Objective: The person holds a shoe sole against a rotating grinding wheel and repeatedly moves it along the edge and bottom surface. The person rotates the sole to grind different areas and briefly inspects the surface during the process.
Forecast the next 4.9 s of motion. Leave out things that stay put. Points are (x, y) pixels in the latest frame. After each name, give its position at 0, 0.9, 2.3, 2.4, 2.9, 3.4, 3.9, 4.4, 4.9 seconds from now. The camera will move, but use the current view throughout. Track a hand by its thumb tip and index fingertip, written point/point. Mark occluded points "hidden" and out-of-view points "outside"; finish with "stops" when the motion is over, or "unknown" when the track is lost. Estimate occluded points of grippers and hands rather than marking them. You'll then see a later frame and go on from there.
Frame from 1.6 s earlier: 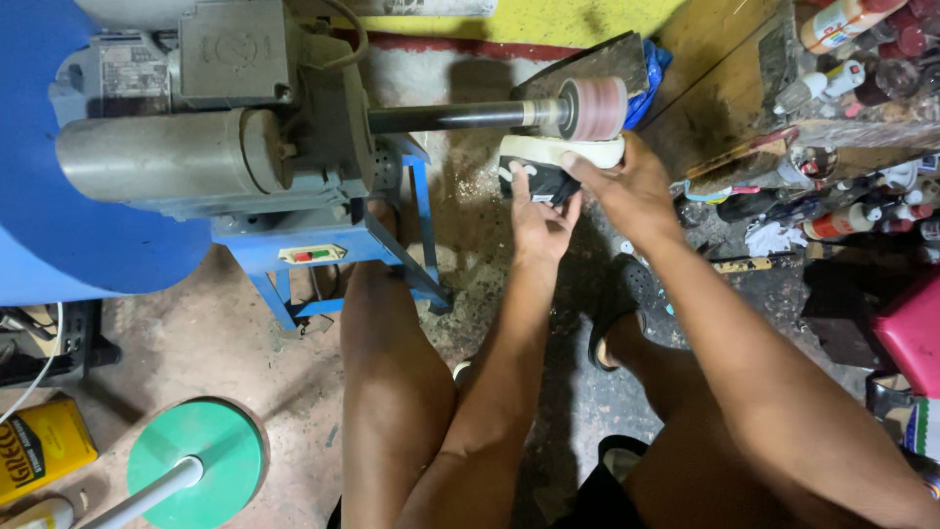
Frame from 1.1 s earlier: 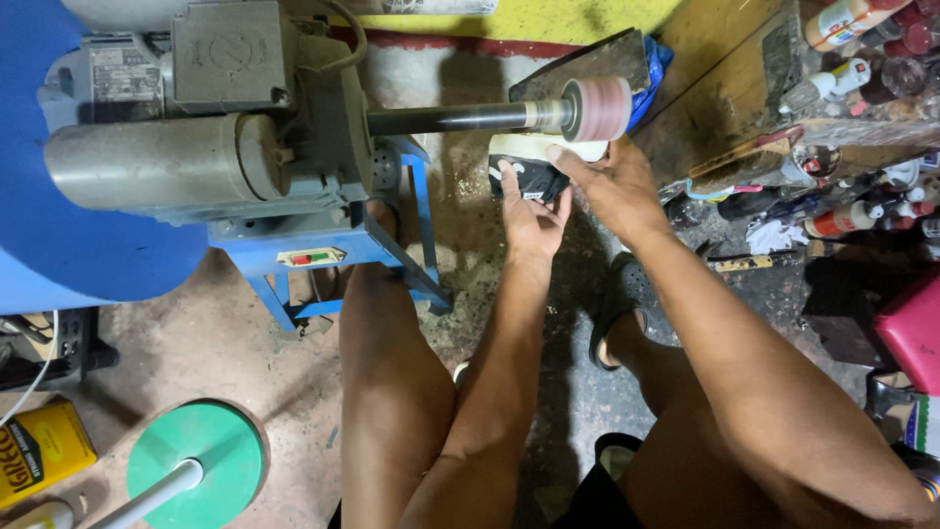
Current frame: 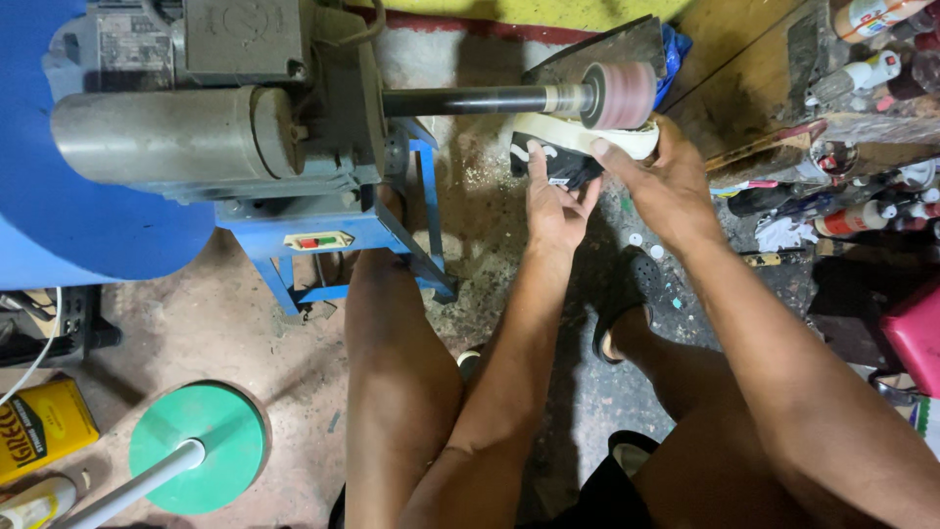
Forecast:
right hand: (599, 148)/(619, 123) (600, 147)/(624, 117) (589, 144)/(622, 121) (593, 142)/(627, 116) (616, 150)/(646, 118) (576, 154)/(622, 124) (573, 140)/(616, 124) (575, 140)/(618, 117) (600, 139)/(630, 114)

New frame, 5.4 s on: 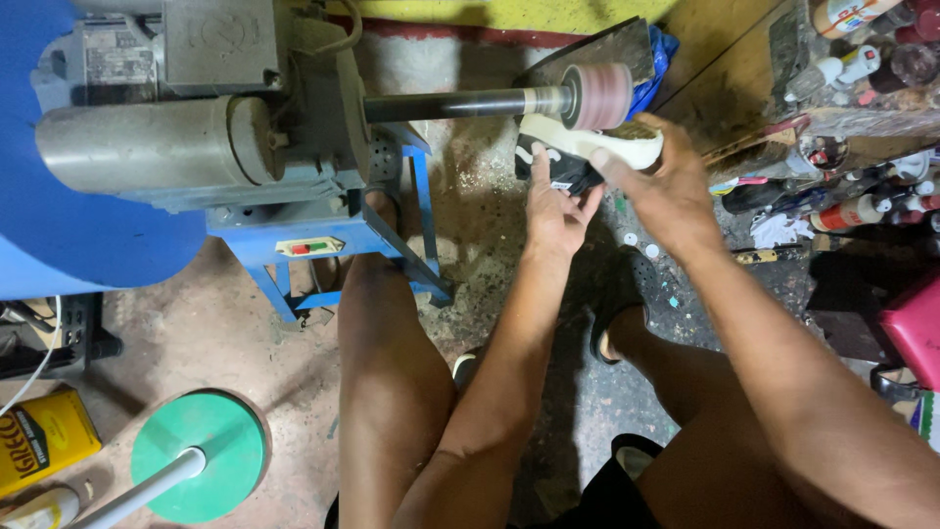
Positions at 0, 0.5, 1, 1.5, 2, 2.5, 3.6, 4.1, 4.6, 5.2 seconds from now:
black sneaker with white sole: (583, 150) (599, 169) (605, 184) (642, 211) (652, 195) (654, 179) (661, 174) (655, 178) (656, 174) (665, 176)
left hand: (535, 151)/(565, 151) (585, 193)/(544, 151) (633, 206)/(571, 160) (615, 184)/(597, 157) (614, 165)/(568, 131) (612, 153)/(568, 123) (631, 167)/(581, 123) (611, 216)/(595, 145) (568, 156)/(579, 143) (597, 162)/(591, 129)
right hand: (598, 159)/(638, 119) (602, 155)/(637, 151) (613, 222)/(634, 173) (646, 208)/(655, 171) (643, 189)/(675, 138) (649, 183)/(685, 129) (661, 188)/(692, 127) (666, 234)/(684, 145) (663, 230)/(685, 137) (658, 201)/(685, 126)

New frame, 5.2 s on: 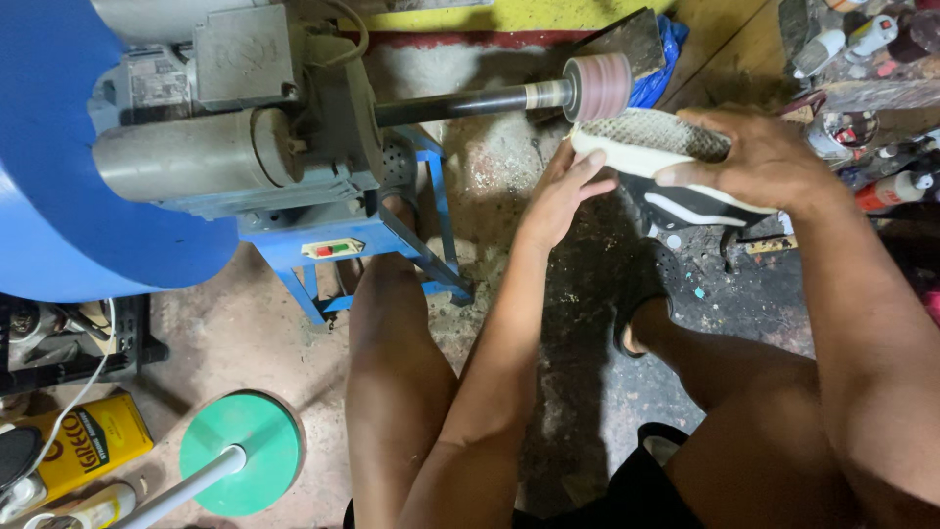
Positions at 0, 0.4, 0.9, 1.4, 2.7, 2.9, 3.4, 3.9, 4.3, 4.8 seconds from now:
black sneaker with white sole: (670, 165) (678, 159) (672, 155) (663, 164) (652, 154) (647, 158) (599, 148) (606, 140) (607, 138) (583, 153)
left hand: (600, 155)/(594, 123) (606, 142)/(599, 112) (616, 151)/(592, 107) (621, 164)/(591, 112) (625, 158)/(588, 107) (633, 163)/(585, 118) (630, 154)/(552, 118) (627, 153)/(563, 112) (633, 151)/(564, 117) (584, 175)/(538, 132)
right hand: (662, 189)/(688, 113) (672, 172)/(690, 110) (676, 172)/(688, 106) (673, 182)/(674, 117) (667, 169)/(655, 106) (660, 171)/(652, 107) (590, 167)/(635, 115) (599, 152)/(627, 109) (586, 149)/(635, 101) (591, 140)/(607, 118)

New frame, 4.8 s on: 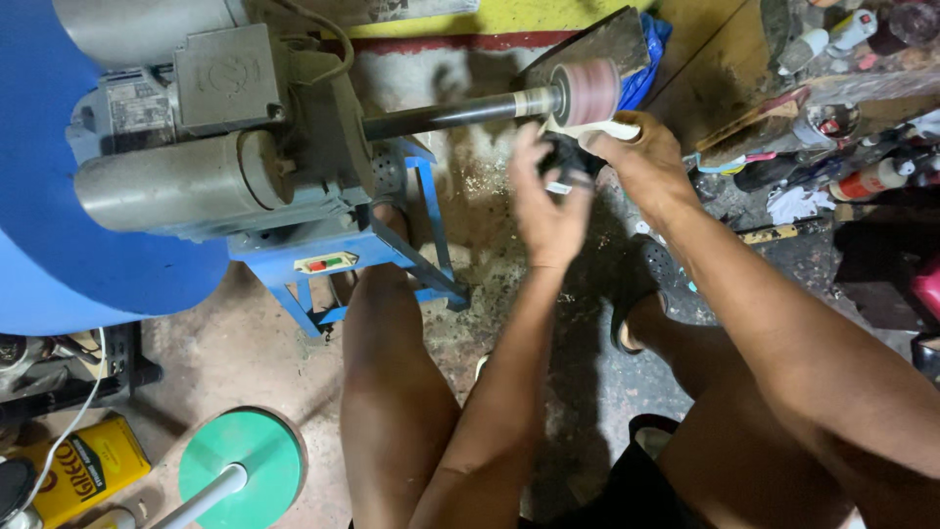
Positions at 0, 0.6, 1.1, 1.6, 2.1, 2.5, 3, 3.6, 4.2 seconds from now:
left hand: (583, 172)/(535, 126) (518, 153)/(549, 145) (544, 144)/(572, 137) (544, 146)/(575, 143) (540, 142)/(567, 134) (542, 139)/(565, 132) (540, 157)/(572, 150) (542, 151)/(569, 150) (544, 145)/(568, 143)
right hand: (590, 135)/(605, 112) (563, 162)/(598, 117) (568, 157)/(611, 102) (574, 148)/(617, 101) (575, 145)/(616, 100) (582, 147)/(627, 103) (562, 147)/(610, 112) (576, 142)/(619, 101) (584, 139)/(634, 101)

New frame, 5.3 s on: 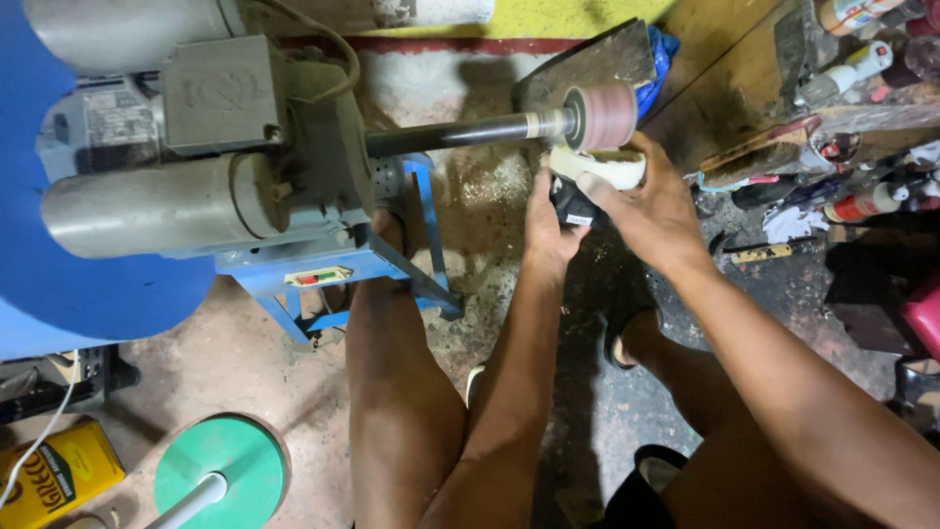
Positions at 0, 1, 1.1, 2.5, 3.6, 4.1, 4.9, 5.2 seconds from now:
black sneaker with white sole: (592, 178) (588, 172) (590, 170) (593, 168) (572, 173) (587, 165) (600, 166) (609, 167)
left hand: (541, 160)/(566, 157) (533, 156)/(554, 155) (534, 155)/(556, 155) (533, 149)/(539, 148) (497, 163)/(506, 145) (523, 144)/(531, 144) (531, 142)/(513, 157) (535, 142)/(513, 155)
right hand: (590, 186)/(624, 139) (591, 168)/(614, 132) (593, 166)/(617, 127) (613, 172)/(628, 123) (590, 224)/(601, 152) (595, 172)/(623, 138) (620, 175)/(638, 138) (640, 182)/(659, 140)

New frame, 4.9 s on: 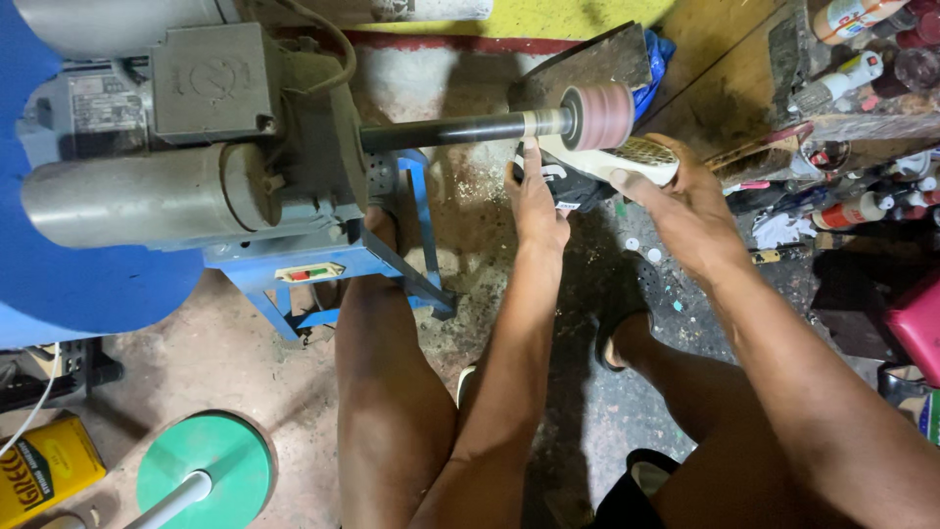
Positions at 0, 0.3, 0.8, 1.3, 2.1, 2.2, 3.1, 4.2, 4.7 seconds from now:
black sneaker with white sole: (596, 168) (606, 169) (619, 173) (638, 181) (649, 350) (660, 389) outside (663, 359) (614, 229)
left hand: (528, 144)/(509, 159) (532, 143)/(510, 156) (540, 149)/(514, 156) (536, 161)/(526, 155) (544, 315)/(508, 237) (549, 394)/(473, 285) outside/(496, 452) (580, 276)/(611, 277) (553, 178)/(580, 183)
right hand: (617, 177)/(635, 140) (637, 183)/(656, 142) (666, 202)/(675, 150) (687, 237)/(701, 166) (772, 488)/(802, 355) outside/(782, 400) outside (739, 493)/(792, 395) (624, 279)/(693, 201)

